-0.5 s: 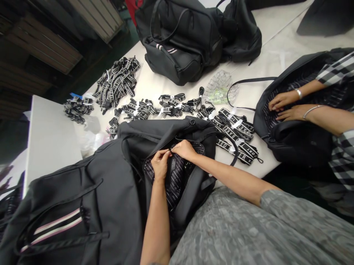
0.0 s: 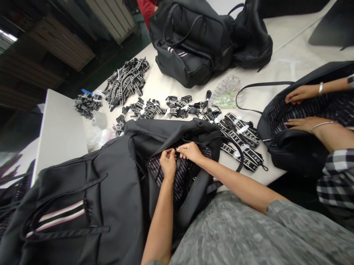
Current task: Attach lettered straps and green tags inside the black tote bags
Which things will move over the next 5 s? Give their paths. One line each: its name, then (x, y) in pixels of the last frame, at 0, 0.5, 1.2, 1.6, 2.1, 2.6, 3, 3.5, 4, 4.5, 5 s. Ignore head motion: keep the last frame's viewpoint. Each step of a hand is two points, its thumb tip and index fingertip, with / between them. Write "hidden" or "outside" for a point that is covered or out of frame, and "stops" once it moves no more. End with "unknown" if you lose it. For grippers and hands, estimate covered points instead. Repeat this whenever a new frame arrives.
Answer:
left hand: (174, 149)/(173, 150) (188, 159)/(182, 156) (182, 161)/(185, 156) (177, 157)/(177, 157) (178, 155)/(178, 155) (178, 151)/(175, 147) (176, 152)/(176, 151) (173, 150)/(176, 150) stops

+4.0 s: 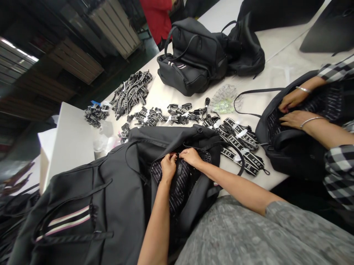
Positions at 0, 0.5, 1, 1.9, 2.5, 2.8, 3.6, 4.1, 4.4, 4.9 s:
black tote bag with patterned lining: (178, 175) (178, 175) (179, 174) (178, 175) (180, 175) (190, 170) (190, 162) (191, 166) (190, 167) (188, 174)
left hand: (175, 155)/(176, 155) (175, 156)/(176, 155) (175, 155)/(176, 154) (175, 157)/(177, 157) (176, 156)/(179, 156) (176, 153)/(180, 151) (182, 157)/(183, 152) (179, 154)/(181, 151) (179, 155)/(181, 152) (182, 155)/(179, 153)

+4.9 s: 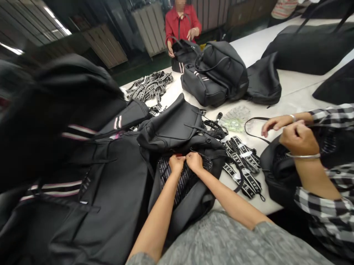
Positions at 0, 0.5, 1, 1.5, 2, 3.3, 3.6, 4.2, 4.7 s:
black tote bag with patterned lining: (185, 178) (186, 179) (190, 172) (192, 168) (193, 167) (192, 165) (190, 166) stops
left hand: (184, 157)/(182, 155) (185, 160)/(183, 156) (183, 160)/(183, 158) (184, 160)/(185, 160) (185, 160)/(185, 160) (187, 160)/(187, 159) (186, 160)/(186, 162) (186, 157)/(186, 159) (188, 157)/(187, 158)
right hand: (187, 157)/(186, 158) (189, 158)/(186, 158) (187, 156)/(186, 159) (186, 157)/(188, 160) (187, 156)/(189, 158) (189, 158)/(190, 158) (188, 157)/(192, 157) stops

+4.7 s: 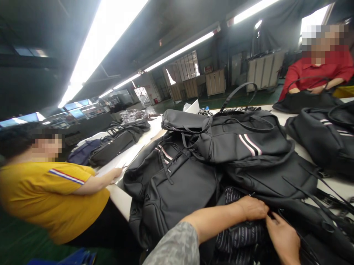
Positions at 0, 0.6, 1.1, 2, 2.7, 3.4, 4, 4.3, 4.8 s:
black tote bag with patterned lining: (263, 228) (253, 242) (256, 247) (259, 248) (257, 244) (258, 244) (257, 245) (255, 244) (254, 244)
left hand: (267, 212)/(263, 212) (259, 208)/(262, 209) (250, 214)/(250, 215) (276, 225)/(277, 220) (266, 218)/(264, 215) (262, 208)/(258, 204) (262, 210)/(261, 211) (261, 209)/(260, 211) (259, 214)/(261, 219)
right hand: (266, 213)/(271, 214) (271, 224)/(267, 214) (273, 226)/(265, 219) (293, 227)/(285, 225) (278, 212)/(273, 212) (266, 211)/(262, 213) (265, 212)/(261, 216) (265, 212)/(261, 216) (266, 217)/(261, 220)

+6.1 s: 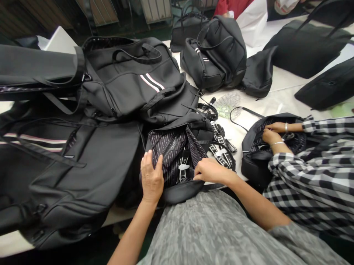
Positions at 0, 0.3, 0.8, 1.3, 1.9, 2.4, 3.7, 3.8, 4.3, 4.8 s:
black tote bag with patterned lining: (176, 160) (175, 161) (184, 175) (178, 174) (185, 174) (179, 164) (183, 149) (185, 144) (176, 155) (176, 159)
left hand: (162, 168)/(163, 155) (152, 163)/(147, 158) (142, 183)/(142, 171) (149, 186)/(146, 180) (171, 183)/(174, 175) (180, 156)/(177, 156) (195, 171)/(197, 174) (194, 170)/(196, 172) (193, 167)/(194, 168) (193, 169)/(195, 167)
right hand: (196, 177)/(196, 179) (191, 182)/(198, 184) (210, 208)/(207, 208) (215, 190)/(206, 192) (221, 159)/(213, 160) (206, 164)/(205, 163) (199, 171)/(200, 164) (197, 168)/(198, 164) (196, 165)/(196, 157) (200, 167)/(200, 156)

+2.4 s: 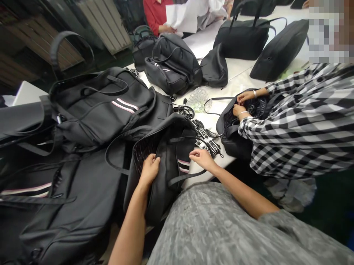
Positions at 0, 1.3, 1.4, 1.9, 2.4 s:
black tote bag with patterned lining: (163, 166) (166, 152) (168, 147) (161, 159) (163, 164)
left hand: (161, 158)/(160, 159) (183, 168)/(186, 169) (182, 167)/(185, 168) (180, 165)/(182, 166) (181, 167)/(183, 164)
right hand: (188, 157)/(188, 157) (186, 166)/(187, 160) (185, 165)/(185, 161) (182, 162)/(180, 155) (186, 162)/(184, 153)

